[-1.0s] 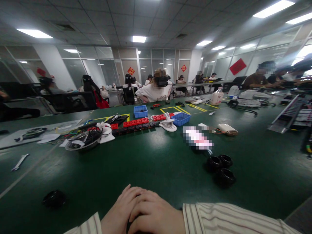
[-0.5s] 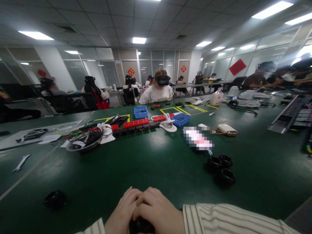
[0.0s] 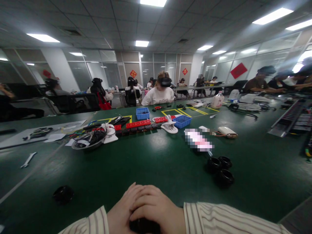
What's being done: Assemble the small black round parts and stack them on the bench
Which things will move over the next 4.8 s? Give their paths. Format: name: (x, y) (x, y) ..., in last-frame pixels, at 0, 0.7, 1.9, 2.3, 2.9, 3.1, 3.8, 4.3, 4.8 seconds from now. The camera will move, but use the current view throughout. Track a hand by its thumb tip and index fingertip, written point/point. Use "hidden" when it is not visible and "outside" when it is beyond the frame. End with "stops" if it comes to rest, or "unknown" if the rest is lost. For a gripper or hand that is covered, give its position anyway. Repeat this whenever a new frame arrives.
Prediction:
black round threaded part: (142, 227) (133, 212) hidden hidden hidden hidden (140, 218) (140, 219) (135, 221)
black round ring: (145, 225) (138, 211) hidden hidden hidden hidden (142, 215) (142, 215) (138, 220)
left hand: outside/(152, 196) (138, 225)/(143, 207) (145, 210)/(149, 201) (145, 205)/(147, 191) (140, 226)/(150, 205) (141, 232)/(150, 194) (143, 228)/(150, 203) (145, 233)/(148, 192) (140, 225)/(150, 204)
right hand: outside/(131, 225) (140, 224)/(129, 225) unknown

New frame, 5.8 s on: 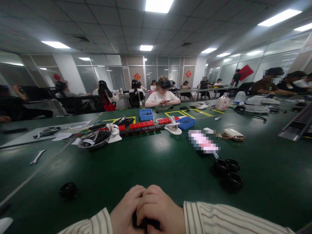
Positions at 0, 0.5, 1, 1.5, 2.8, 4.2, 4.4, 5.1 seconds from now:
black round ring: (146, 222) (146, 216) (146, 218) (147, 220) (147, 228) hidden (147, 221) (147, 227)
left hand: (146, 227)/(152, 214) (150, 229)/(151, 195) outside/(155, 209) (149, 226)/(150, 196) outside/(157, 207) outside/(154, 198) outside/(152, 200) (144, 229)/(153, 205)
right hand: (143, 231)/(141, 227) outside/(140, 209) outside outside/(140, 211) outside/(136, 229) outside/(133, 227) outside/(138, 211) (140, 230)/(140, 231)

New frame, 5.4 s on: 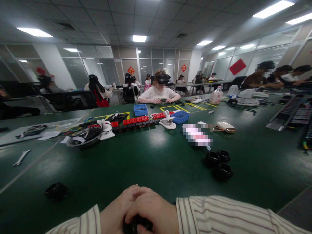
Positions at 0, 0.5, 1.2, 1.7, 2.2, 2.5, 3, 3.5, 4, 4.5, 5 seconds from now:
black round threaded part: (136, 227) (138, 226) (135, 223) (133, 227) (131, 214) (132, 193) (131, 184) (131, 184) (134, 196) (247, 226) (242, 203)
black round ring: (139, 224) (139, 224) (138, 220) (137, 226) (137, 212) (147, 176) (155, 163) (158, 164) stops
left hand: outside/(151, 203) (145, 230)/(150, 194) outside/(147, 191) (132, 230)/(147, 204) (137, 230)/(146, 203) (136, 205)/(139, 187) (134, 194)/(132, 167) (135, 197)/(128, 168) (133, 211)/(129, 171) (134, 208)/(129, 170) (133, 206)/(129, 171)
right hand: (137, 230)/(128, 228) outside/(129, 216) outside/(128, 210) outside/(123, 229) outside/(127, 204) (143, 184)/(137, 169) (149, 168)/(152, 160) (154, 166)/(154, 157) (131, 203)/(124, 194) (240, 232)/(236, 207) unknown

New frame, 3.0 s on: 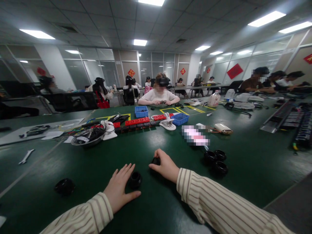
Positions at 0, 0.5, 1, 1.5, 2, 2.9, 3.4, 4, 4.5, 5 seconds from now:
black round threaded part: (135, 181) (135, 181) (139, 190) (240, 215) (236, 195) (232, 169) stops
black round ring: (156, 162) (160, 162) (159, 164) (159, 164) (159, 164) (159, 164) (184, 204) (257, 161) (243, 163) (235, 166)
left hand: (138, 190)/(135, 165) (139, 192)/(132, 166) (137, 204)/(132, 169) (138, 201)/(132, 168) stops
right hand: (151, 166)/(154, 158) (157, 163)/(157, 155) (137, 196)/(129, 188) (234, 220)/(231, 200) unknown

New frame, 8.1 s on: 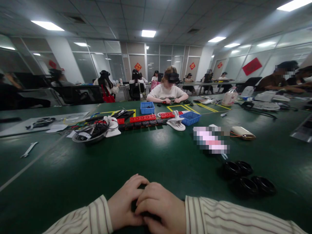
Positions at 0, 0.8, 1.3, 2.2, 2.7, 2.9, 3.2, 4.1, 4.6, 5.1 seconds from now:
black round fitting: (141, 207) (137, 206) (147, 211) (138, 209) (147, 213) (137, 209) hidden hidden hidden (135, 216)
left hand: (146, 222)/(150, 207) (149, 221)/(154, 204) (149, 223)/(154, 192) (150, 229)/(155, 201) (148, 222)/(151, 205) (150, 228)/(153, 211) (150, 233)/(158, 196) unknown
right hand: (146, 222)/(137, 219) (147, 225)/(141, 228) outside/(139, 203) outside (139, 229)/(143, 210) outside outside unknown

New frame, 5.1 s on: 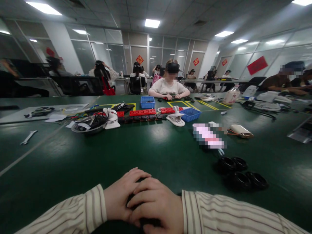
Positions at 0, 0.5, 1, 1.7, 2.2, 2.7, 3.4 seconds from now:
black round fitting: (133, 203) (143, 206) (139, 206) (135, 205) (145, 208) (135, 207) (144, 210)
left hand: (142, 220)/(154, 185) (146, 220)/(146, 202) (148, 232)/(156, 188) (146, 219)/(154, 203) (147, 215)/(151, 193) (145, 218)/(154, 201) (146, 217)/(151, 203)
right hand: (142, 231)/(134, 225) (137, 223)/(139, 205) (137, 233)/(134, 225) (140, 225)/(138, 224) (132, 229)/(141, 201) (140, 226)/(134, 220) (140, 219)/(136, 213)

